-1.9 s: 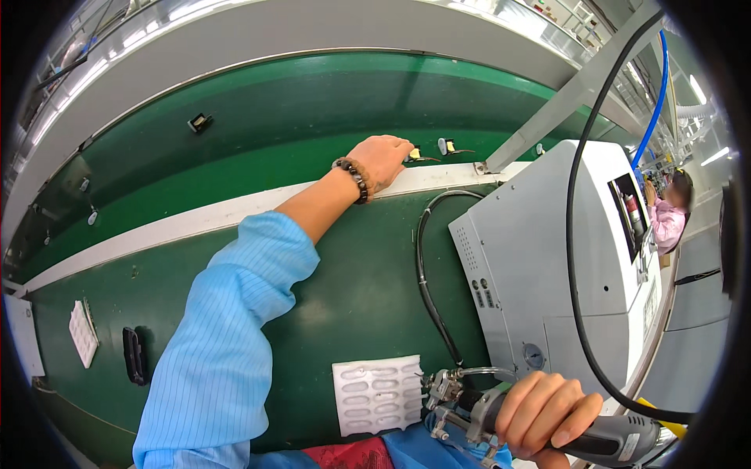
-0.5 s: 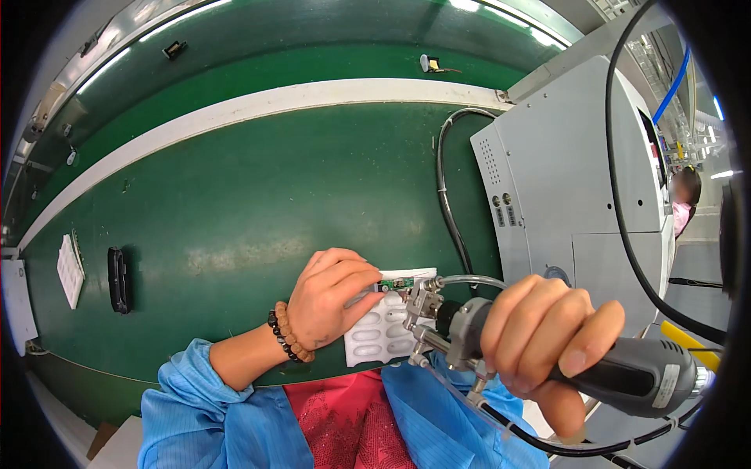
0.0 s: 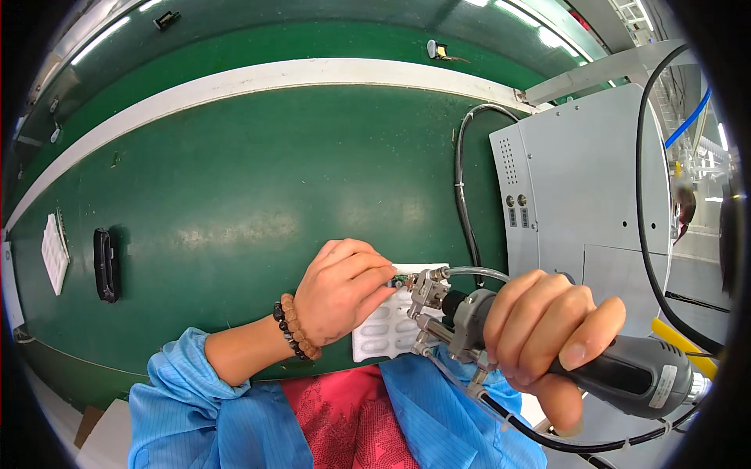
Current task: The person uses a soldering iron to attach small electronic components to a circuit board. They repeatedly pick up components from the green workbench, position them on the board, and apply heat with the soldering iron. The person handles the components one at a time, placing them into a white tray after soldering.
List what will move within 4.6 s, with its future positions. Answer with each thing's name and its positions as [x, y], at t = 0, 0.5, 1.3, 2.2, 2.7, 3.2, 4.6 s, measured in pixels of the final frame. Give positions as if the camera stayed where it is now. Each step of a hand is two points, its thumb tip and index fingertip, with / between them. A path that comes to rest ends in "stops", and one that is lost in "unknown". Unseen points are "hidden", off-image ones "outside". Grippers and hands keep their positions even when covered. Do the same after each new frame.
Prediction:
gray handheld electric driver tool: [563, 349] [563, 352] [611, 380] [601, 365] [589, 379] [570, 363] [598, 380]
small green circuit board module: [397, 280] [398, 286] [289, 25] [91, 79] stops
small green circuit board module: [438, 50] [438, 50] [438, 50] [441, 195] [428, 292] [407, 285] [409, 285]
left hand: [388, 293]/[392, 275] [390, 296]/[394, 278] [285, 49]/[276, 31] [392, 198]/[399, 178] [388, 292]/[398, 274] stops
right hand: [551, 442]/[576, 358] [530, 443]/[568, 358] [594, 440]/[614, 383] [599, 428]/[614, 381] [586, 449]/[610, 391] [560, 454]/[586, 373] [601, 445]/[624, 385]

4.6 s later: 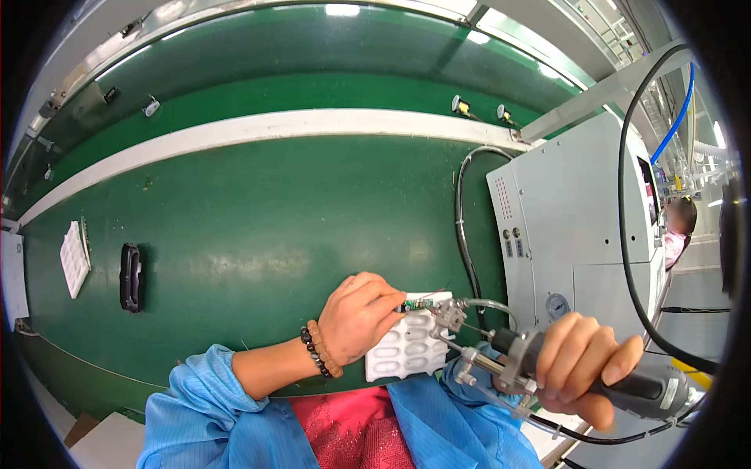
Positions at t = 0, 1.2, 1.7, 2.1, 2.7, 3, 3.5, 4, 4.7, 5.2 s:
gray handheld electric driver tool: [581, 371] [601, 341] [585, 353] [576, 361] [547, 346] [540, 344] [544, 339] [594, 369] [592, 353] [588, 354]
small green circuit board module: [413, 305] [178, 91] stops
small green circuit board module: [461, 107] [438, 100] [469, 265] [447, 313] [416, 303] [411, 301] [407, 304] [434, 319] [181, 84] [181, 84]
small green circuit board module: [505, 115] [505, 115] [505, 115] [505, 115] [505, 115] [505, 115] [505, 115] [505, 115] [378, 94] [431, 248]
left hand: [398, 318]/[402, 299] [418, 108]/[425, 97] [395, 277]/[404, 259] [395, 315]/[406, 299] [398, 319]/[405, 301] [398, 318]/[405, 299] [399, 319]/[405, 301] [396, 313]/[400, 295] [367, 100]/[376, 81] [389, 260]/[399, 240]
right hand: [593, 430]/[607, 372] [594, 409]/[601, 352] [588, 416]/[601, 360] [580, 433]/[596, 365] [545, 425]/[559, 349] [538, 425]/[553, 349] [516, 409]/[538, 342] [604, 420]/[610, 365] [578, 419]/[589, 357] [579, 419]/[593, 355]

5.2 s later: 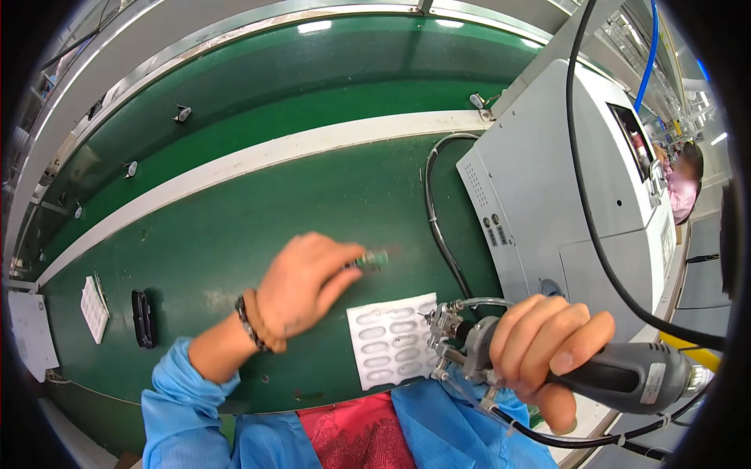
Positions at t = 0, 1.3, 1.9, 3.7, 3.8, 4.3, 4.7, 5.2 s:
gray handheld electric driver tool: [557, 360] [469, 354] [560, 382] [552, 363] [548, 366] [502, 369] [477, 363] [453, 370]
small green circuit board module: [367, 259] [375, 315] [375, 314] [130, 180] stops
small green circuit board module: [478, 102] [478, 102] [478, 102] [372, 257] [378, 305] [378, 316] [371, 316] [370, 317]
left hand: [353, 273]/[358, 251] [380, 327]/[381, 309] [386, 325]/[381, 308] [365, 279]/[362, 255] [374, 319]/[370, 298] [380, 328]/[379, 310] stops
right hand: [547, 438]/[564, 361] [443, 439]/[469, 364] [581, 451]/[595, 390] [562, 416]/[573, 374] [563, 428]/[576, 379] [505, 455]/[513, 375] [480, 452]/[490, 369] [435, 459]/[456, 378]

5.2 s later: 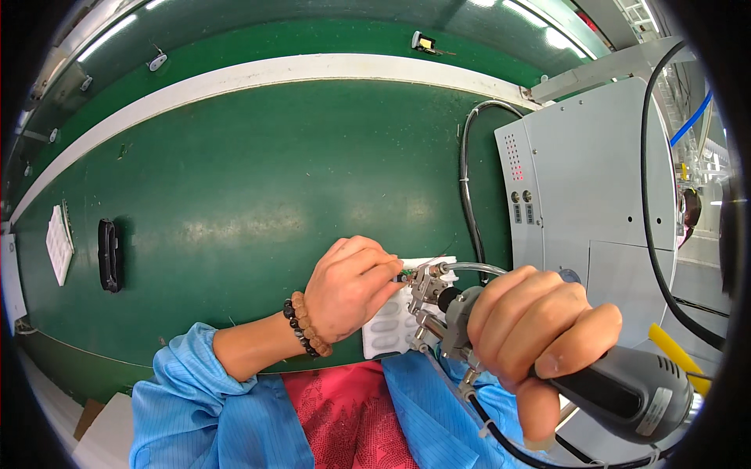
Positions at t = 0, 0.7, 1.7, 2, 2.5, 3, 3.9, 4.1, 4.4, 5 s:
gray handheld electric driver tool: [549, 354] [598, 369] [602, 352] [600, 365] [586, 353] [564, 349] [600, 368] [600, 369] [608, 359] [617, 334]
small green circuit board module: [404, 276] [415, 275] [124, 52] stops
small green circuit board module: [424, 42] [424, 42] [470, 112] [458, 279] [425, 279] [407, 275] [430, 275] [288, 46] outside outside
small green circuit board module: hidden [552, 73] [552, 73] [552, 73] [552, 73] [552, 73] [552, 73] [552, 73] [552, 73] [471, 28]
left hand: [392, 288]/[400, 267] [388, 274]/[390, 253] [404, 136]/[412, 117] [397, 277]/[409, 260] [393, 287]/[400, 264] [389, 288]/[400, 263] [388, 258]/[390, 236] [286, 83]/[279, 61] [353, 26]/[363, 5] [436, 47]/[434, 35]
right hand: [519, 452]/[556, 363] [608, 440]/[628, 375] [602, 413]/[610, 361] [599, 432]/[620, 374] [574, 444]/[597, 359] [544, 445]/[575, 354] [615, 424]/[629, 368] [597, 427]/[615, 364] [595, 417]/[613, 363] [607, 392]/[621, 349]

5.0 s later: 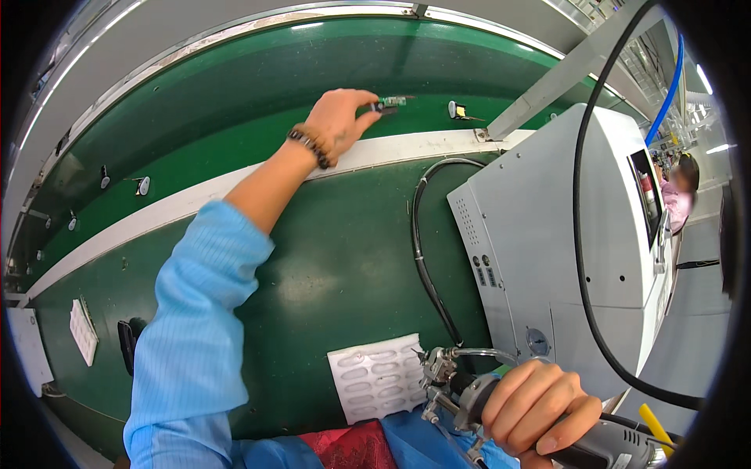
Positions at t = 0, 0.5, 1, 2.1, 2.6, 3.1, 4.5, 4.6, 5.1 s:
gray handheld electric driver tool: [546, 424] [519, 447] [470, 451] [485, 463] [470, 444] [478, 452] [486, 463] [498, 468] [468, 465]
small green circuit board module: [386, 104] [371, 369] [369, 362] [358, 370] [346, 434] [344, 437] [296, 421] [317, 396] [361, 358]
left hand: [374, 119]/[371, 104] [351, 370]/[357, 351] [363, 366]/[368, 348] [355, 364]/[356, 352] [340, 418]/[340, 412] [344, 423]/[336, 413] [317, 386]/[313, 373] [328, 372]/[326, 358] [359, 356]/[361, 341]
right hand: outside/[548, 439] outside/[539, 464] outside/[477, 468] outside/[502, 465] [377, 422]/[402, 389] [378, 427]/[383, 412] outside/[456, 431] outside/[495, 452] outside

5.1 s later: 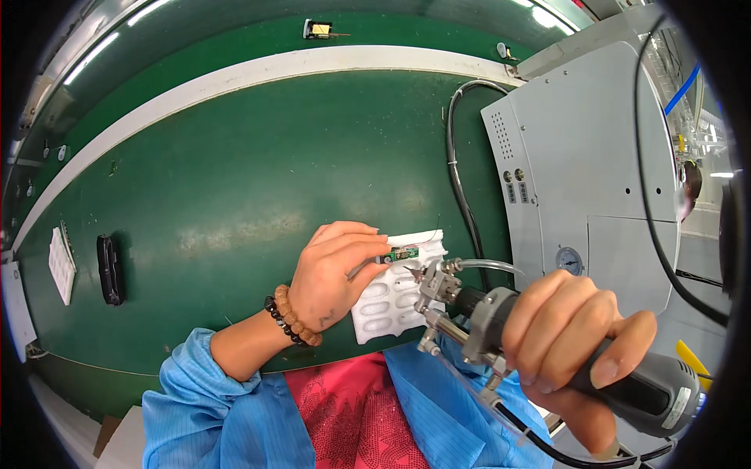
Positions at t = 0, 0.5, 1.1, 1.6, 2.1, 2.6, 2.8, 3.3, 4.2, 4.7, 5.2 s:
gray handheld electric driver tool: [569, 354] [538, 329] [525, 323] [577, 349] [596, 363] [588, 345] [600, 344] [603, 353] [564, 326] [546, 317] [567, 336]
small green circuit board module: [397, 254] [383, 253] [381, 252] [385, 251] [170, 34] [125, 12] stops
small green circuit board module: [317, 29] [317, 29] [317, 29] [317, 29] [317, 29] [208, 30] [221, 9] [389, 230] [395, 264] [395, 266] [401, 262]
left hand: [378, 267]/[384, 246] [376, 269]/[384, 246] [375, 268]/[384, 246] [380, 267]/[383, 247] [178, 62]/[170, 54] [209, 62]/[213, 40] [214, 55]/[208, 40] [365, 245]/[373, 224] [377, 273]/[385, 251] stops
right hand: [583, 439]/[604, 369] [556, 449]/[576, 346] [520, 451]/[564, 340] [614, 436]/[632, 371] [601, 439]/[618, 371] [586, 424]/[601, 355] [595, 422]/[607, 358] [609, 416]/[609, 375] [576, 398]/[590, 349] [543, 409]/[561, 341] [569, 447]/[598, 358]

